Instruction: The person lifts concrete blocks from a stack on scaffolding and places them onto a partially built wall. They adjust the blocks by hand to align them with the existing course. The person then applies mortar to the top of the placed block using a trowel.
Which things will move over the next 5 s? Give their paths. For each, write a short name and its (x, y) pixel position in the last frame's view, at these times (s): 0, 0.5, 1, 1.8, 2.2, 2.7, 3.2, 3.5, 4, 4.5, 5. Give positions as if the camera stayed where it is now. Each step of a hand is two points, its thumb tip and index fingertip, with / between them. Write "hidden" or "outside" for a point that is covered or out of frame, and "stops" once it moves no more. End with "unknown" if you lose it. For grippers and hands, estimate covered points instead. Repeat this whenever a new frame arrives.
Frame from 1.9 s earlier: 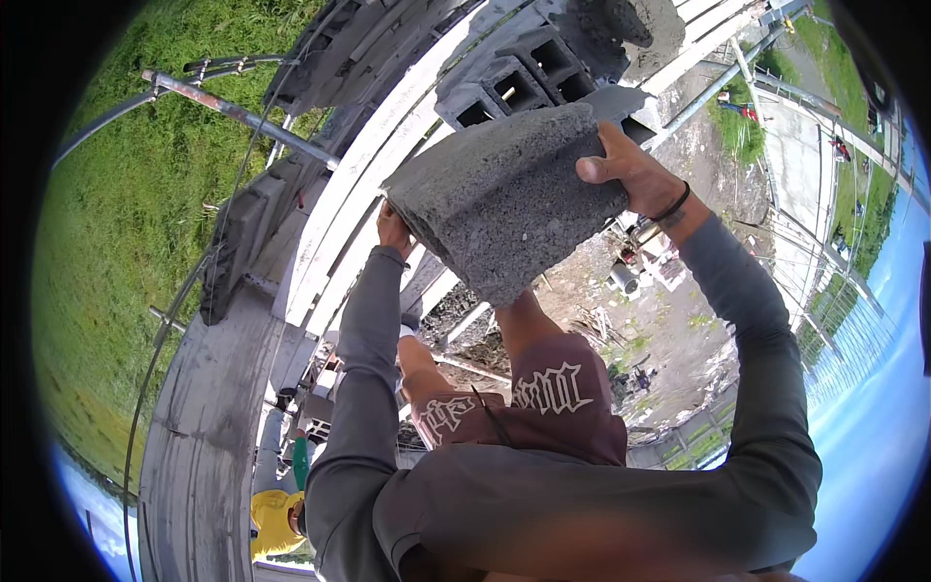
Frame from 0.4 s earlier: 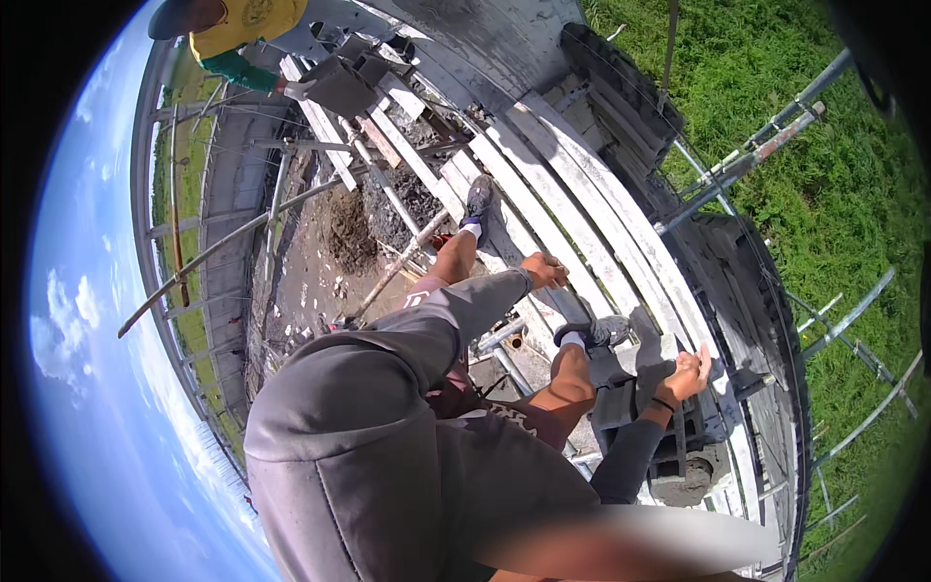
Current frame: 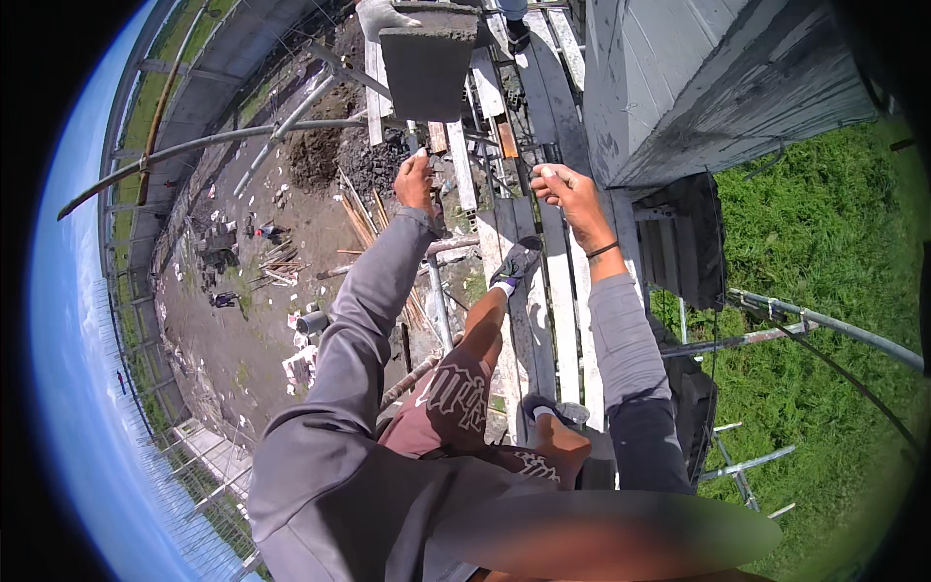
hollow concrete block: (428, 64) (381, 124) (573, 338) (562, 499) (557, 492) (563, 517) (568, 524) (571, 528) (577, 536) stops
hollow concrete block: hidden hidden hidden hidden hidden (438, 37) (438, 37) (459, 75) (466, 218) (550, 308) (555, 298)
left hand: (421, 152)/(423, 152) (342, 115)/(360, 111) (590, 290)/(587, 300) (554, 541)/(562, 529) (531, 526)/(541, 515) (617, 402)/(622, 391) (433, 177)/(442, 175) (355, 55)/(371, 50) (436, 157)/(446, 165) (558, 308)/(550, 300) (579, 322)/(566, 305)
right hand: (545, 171)/(535, 172) (441, 107)/(443, 126) (601, 432)/(576, 433) (495, 518)/(507, 509) (490, 501)/(506, 493) (526, 496)/(518, 480) (601, 277)/(589, 273) outside (514, 251)/(528, 257) (630, 351)/(615, 355) (597, 348)/(612, 348)

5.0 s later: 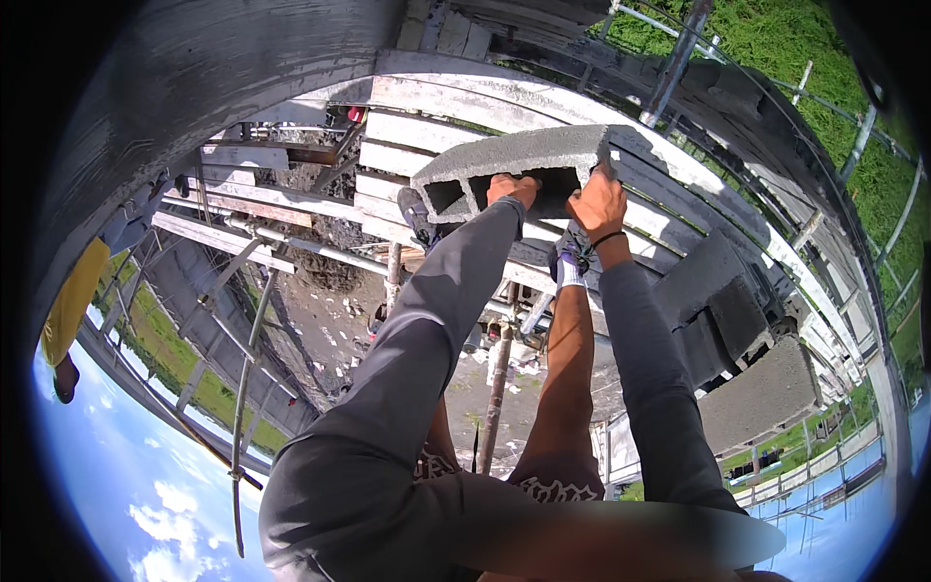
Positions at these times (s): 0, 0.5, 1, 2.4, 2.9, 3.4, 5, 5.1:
hollow concrete block: (512, 175) (538, 174) (534, 187) hidden hidden outside (529, 1) (528, 6)
left hand: (536, 185)/(509, 184) (475, 189)/(448, 188) (435, 194)/(420, 188) unknown
right hand: (575, 194)/(593, 169) (611, 180)/(623, 173) (603, 214)/(614, 210) unknown

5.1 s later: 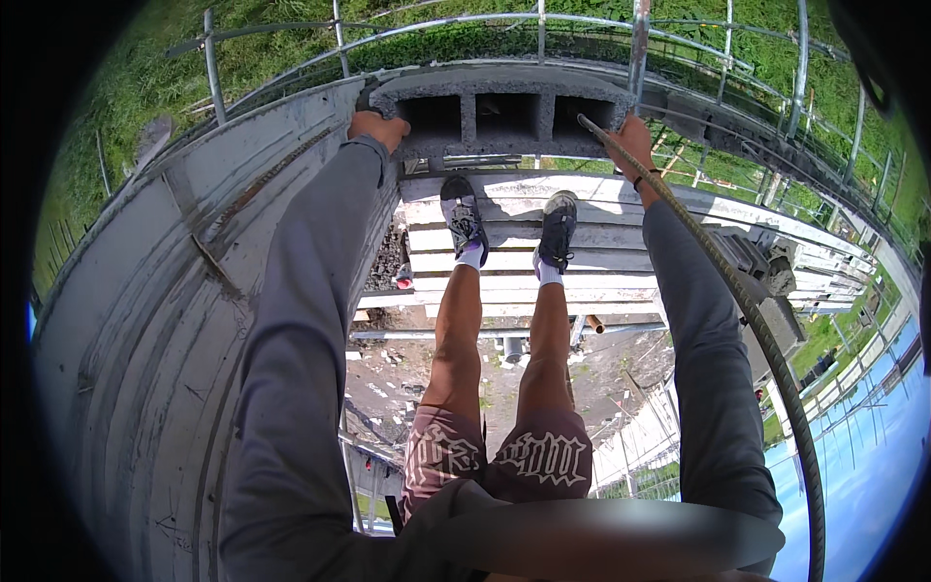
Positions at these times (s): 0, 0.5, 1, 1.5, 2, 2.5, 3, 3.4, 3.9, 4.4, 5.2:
hollow concrete block: (506, 116) (506, 117) (501, 118) (502, 118) (505, 117) (509, 97) (481, 86) stops
left hand: (402, 126)/(387, 133) (404, 128)/(387, 135) (403, 126)/(383, 135) (403, 126)/(383, 135) (406, 123)/(384, 132) (416, 110)/(380, 103) (437, 155)/(409, 142) (625, 256)/(616, 243) (727, 262)/(708, 247) (719, 237)/(694, 225) (625, 271)/(606, 262)
right hand: (599, 128)/(619, 133) (602, 133)/(616, 136) (600, 132)/(611, 134) (598, 132)/(611, 134) (597, 132)/(614, 136) (648, 119)/(653, 99) (695, 214)/(694, 198) (675, 309)/(671, 280) (745, 375)/(749, 370) (746, 317)/(743, 311) (773, 335)/(772, 330)

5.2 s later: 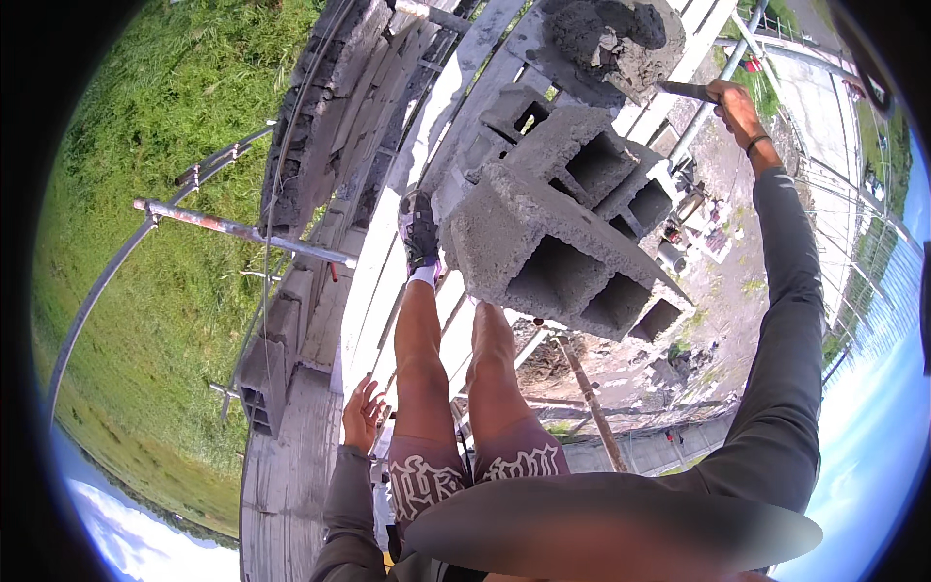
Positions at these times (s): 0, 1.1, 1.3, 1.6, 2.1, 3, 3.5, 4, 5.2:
left hand: (357, 392)/(365, 380) (353, 432)/(356, 419) (344, 439)/(347, 427) (342, 444)/(344, 430) (324, 437)/(324, 422) (274, 416)/(285, 394) (279, 402)/(285, 393) (274, 412)/(279, 413) (282, 403)/(285, 405)
right hand: (713, 97)/(705, 93) (612, 301)/(612, 274) (611, 277)/(627, 248) (619, 262)/(687, 242) (609, 252)/(692, 242) (250, 352)/(233, 312) (265, 340)/(246, 310) (265, 350)/(235, 340) (269, 348)/(245, 340)

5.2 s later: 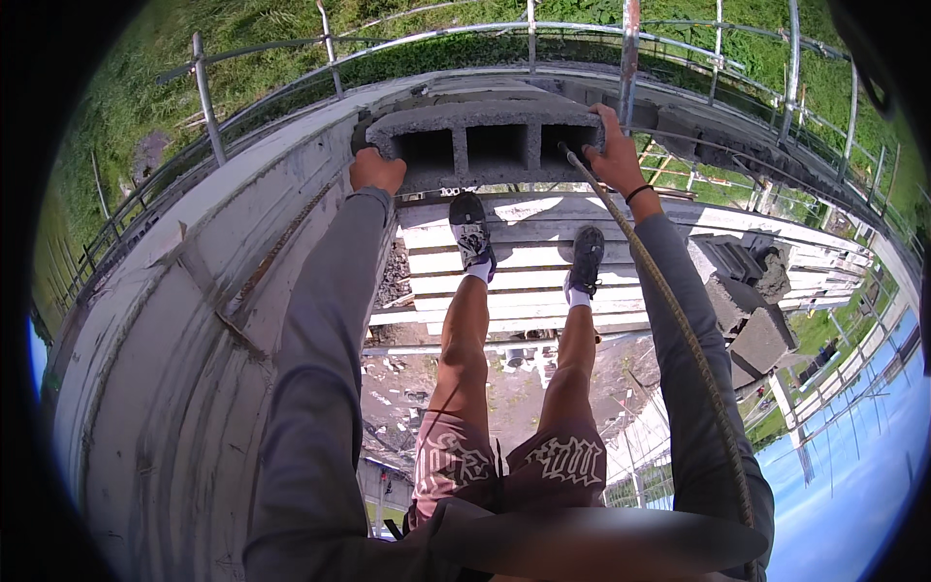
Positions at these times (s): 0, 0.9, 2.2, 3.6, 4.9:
hollow concrete block: (492, 143) (493, 139) (507, 142) (493, 137) (448, 171)
left hand: (396, 162)/(381, 166) (407, 154)/(390, 152) (394, 156)/(377, 140) (416, 157)/(380, 145) (448, 161)/(388, 157)
right hand: (586, 147)/(593, 108) (589, 139)/(595, 101) (577, 93)/(561, 64) (604, 211)/(606, 206) (353, 154)/(373, 151)

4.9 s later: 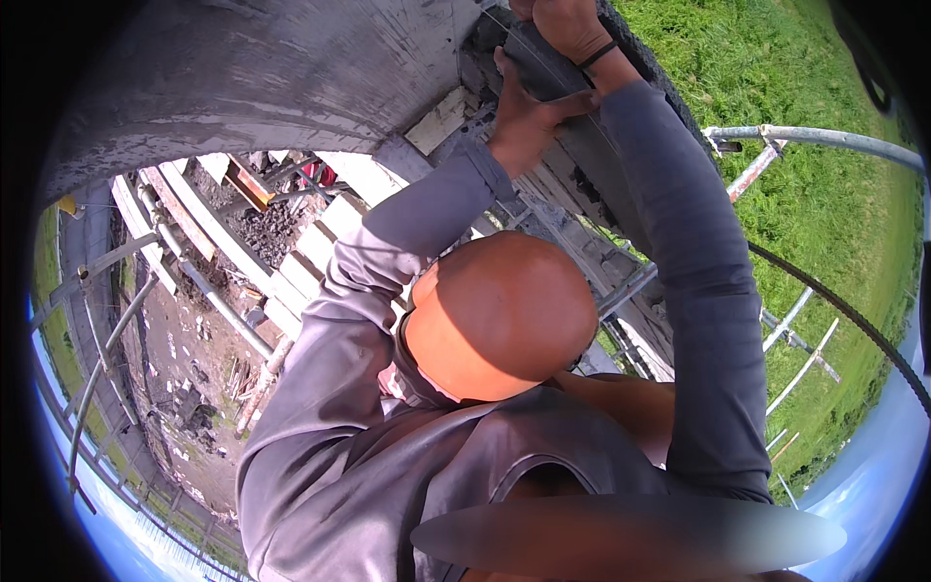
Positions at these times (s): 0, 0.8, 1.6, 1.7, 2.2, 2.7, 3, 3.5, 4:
hollow concrete block: (589, 109) (624, 148) (622, 148) (623, 145) (624, 140) (621, 138) (620, 136) (649, 127) (751, 160)
left hand: (598, 105)/(502, 58) (585, 93)/(532, 27) (568, 82)/(502, 23) (563, 82)/(490, 25) outside (550, 27)/(540, 15) (551, 28)/(539, 25) (554, 9)/(547, 10) outside
right hand: outside/(553, 15) (714, 215)/(729, 189) (713, 214)/(733, 183) (713, 216)/(734, 184) (711, 220)/(735, 199) (707, 225)/(701, 242) (688, 224)/(684, 235) (715, 235)/(713, 238) (798, 308)/(797, 314)

